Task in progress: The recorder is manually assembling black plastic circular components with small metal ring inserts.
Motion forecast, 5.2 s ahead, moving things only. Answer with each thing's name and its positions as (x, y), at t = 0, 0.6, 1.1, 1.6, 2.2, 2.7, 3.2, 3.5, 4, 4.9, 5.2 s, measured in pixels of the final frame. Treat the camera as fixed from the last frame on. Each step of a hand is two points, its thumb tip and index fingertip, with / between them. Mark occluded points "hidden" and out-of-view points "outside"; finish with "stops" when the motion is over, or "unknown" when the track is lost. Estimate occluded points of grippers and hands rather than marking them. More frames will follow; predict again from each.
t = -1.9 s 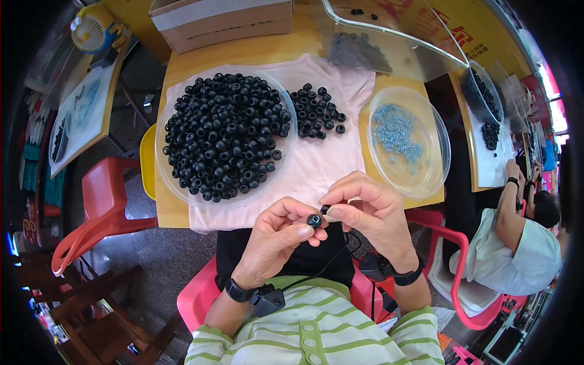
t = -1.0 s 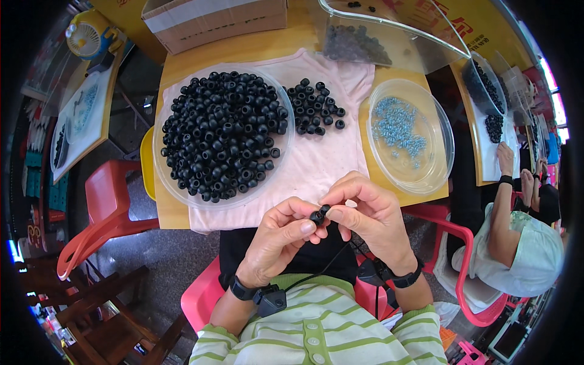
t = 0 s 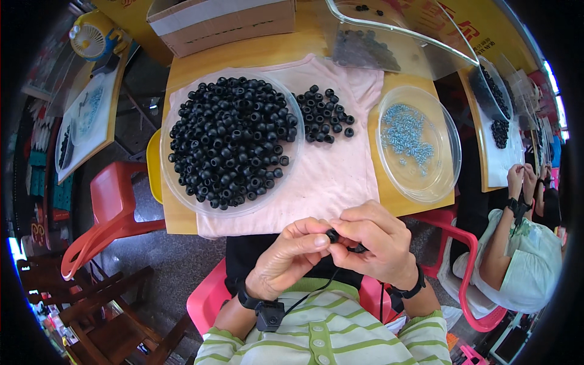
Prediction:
black plastic bead: (331, 235) (406, 68) hidden hidden hidden hidden hidden hidden hidden hidden hidden
black plastic bead: hidden hidden hidden hidden (317, 203) (315, 201) (308, 213) (303, 203) hidden hidden (316, 209)
small metal spring: hidden hidden hidden hidden (342, 192) (331, 194) (334, 188) (332, 189) (335, 189) (333, 196) (340, 205)
left hand: (318, 240)/(323, 228) (273, 205)/(268, 189) (259, 194)/(253, 180) (262, 191)/(257, 179) (324, 205)/(326, 194) (326, 201)/(327, 190) (329, 195)/(325, 193) (326, 193)/(324, 194) (327, 197)/(330, 186) (322, 209)/(325, 193) (315, 219)/(321, 192)
right hand: (335, 241)/(338, 226) (403, 84)/(410, 68) (416, 37)/(427, 31) (404, 169)/(408, 164) (349, 194)/(344, 189) (340, 193)/(333, 193) (341, 193)/(344, 184) (338, 196)/(340, 189) (342, 194)/(341, 192) (341, 199)/(346, 190) (345, 203)/(346, 194)

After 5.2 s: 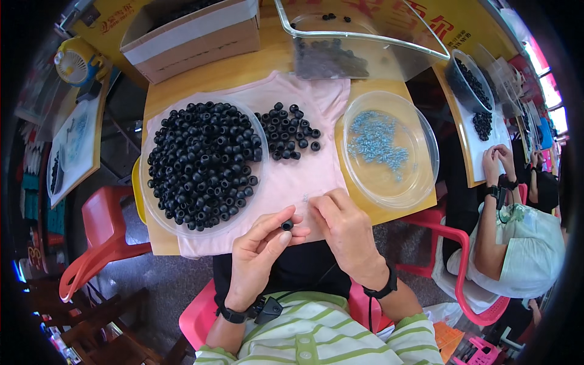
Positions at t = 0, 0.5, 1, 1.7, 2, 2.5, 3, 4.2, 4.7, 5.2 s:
black plastic bead: (287, 224) (308, 243) (300, 246) (259, 286) (266, 288) (264, 288) (262, 286) (254, 297) (268, 293) (271, 282)
small metal spring: (310, 219) (321, 239) (296, 260) (260, 287) (267, 289) (265, 289) (263, 287) (255, 297) (262, 290) (268, 282)
left hand: (287, 234)/(291, 208) (298, 248)/(308, 232) (290, 248)/(300, 236) (251, 290)/(262, 279) (257, 292)/(268, 283) (255, 291)/(265, 281) (253, 289)/(263, 278) (245, 301)/(256, 289) (261, 295)/(269, 286) (265, 285)/(273, 276)
right hand: (319, 215)/(318, 206) (326, 243)/(328, 234) (306, 257)/(303, 241) (254, 196)/(244, 188) (247, 190)/(238, 180) (240, 186)/(236, 183) (226, 185)/(226, 179) (236, 188)/(231, 187) (239, 185)/(232, 181) (239, 182)/(230, 178)

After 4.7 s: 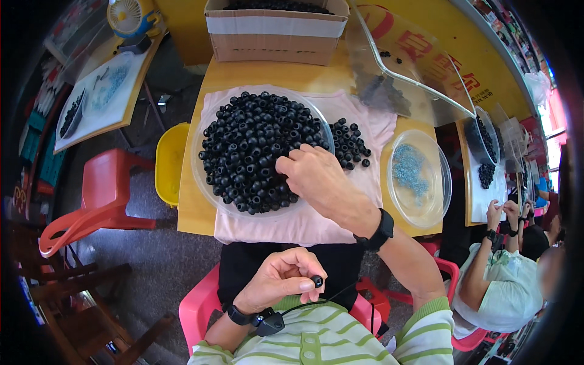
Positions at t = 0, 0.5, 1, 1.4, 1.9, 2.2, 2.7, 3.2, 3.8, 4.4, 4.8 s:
black plastic bead: (317, 281) (321, 272) (321, 266) (318, 266) (308, 264) (309, 262) (316, 249) (325, 251) (332, 243) (349, 248) (351, 247)
small metal spring: (310, 278) (316, 272) (321, 266) (318, 266) (309, 264) (309, 262) (317, 249) (326, 251) (333, 244) hidden hidden
small black plastic plunger: hidden hidden hidden hidden (334, 213) (333, 215) (328, 215) hidden hidden (362, 241) (360, 242)
left hand: (312, 282)/(315, 276) (314, 274)/(322, 266) (313, 265)/(319, 261) (312, 265)/(316, 260) (299, 264)/(310, 258) (299, 262)/(309, 256) (308, 250)/(320, 239) (319, 253)/(325, 243) (332, 246)/(331, 239) (344, 254)/(345, 242) (341, 251)/(344, 243)
right hand: (291, 180)/(287, 174) (294, 177)/(286, 171) (291, 172)/(286, 168) (295, 168)/(291, 161) (338, 223)/(332, 210) (338, 226)/(340, 212) (338, 223)/(335, 213) (341, 230)/(347, 225) (372, 221)/(371, 216) (367, 244)/(362, 236) (363, 244)/(358, 236)

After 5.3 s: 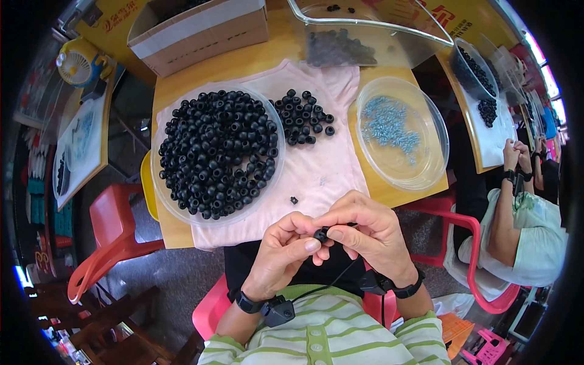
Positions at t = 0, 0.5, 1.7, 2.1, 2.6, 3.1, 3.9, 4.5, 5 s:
black plastic bead: (321, 235) (315, 236) (324, 234) (321, 235) (323, 237) (320, 182) hidden hidden hidden
left hand: (311, 242)/(314, 230) (307, 244)/(310, 234) (315, 239)/(315, 228) (317, 247)/(315, 236) (317, 242)/(318, 235) (280, 221)/(284, 204) (264, 208)/(266, 195) (242, 185)/(240, 175) (255, 183)/(255, 170)
right hand: (331, 233)/(319, 220) (331, 227)/(324, 219) (334, 241)/(328, 223) (335, 235)/(330, 223) (334, 242)/(331, 225) (329, 198)/(338, 177) (355, 129)/(359, 119) (329, 217)/(331, 210) (305, 206)/(306, 199)

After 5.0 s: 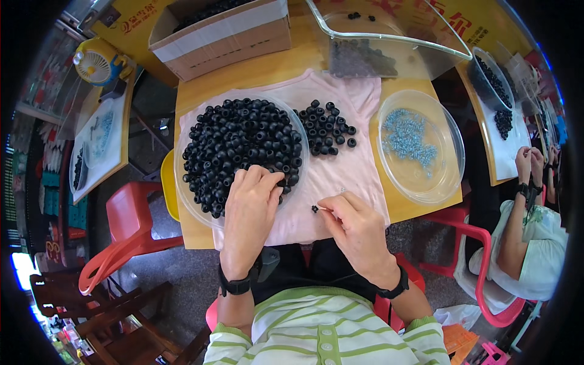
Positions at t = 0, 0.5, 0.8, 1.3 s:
black plastic bead: hidden (277, 202) (280, 231) (308, 246)
left hand: (278, 190)/(278, 177) (278, 211)/(272, 198) (277, 242)/(274, 226) (301, 250)/(302, 236)
right hand: (325, 214)/(327, 208) (351, 213)/(353, 206) (336, 216)/(336, 209) (354, 203)/(346, 191)

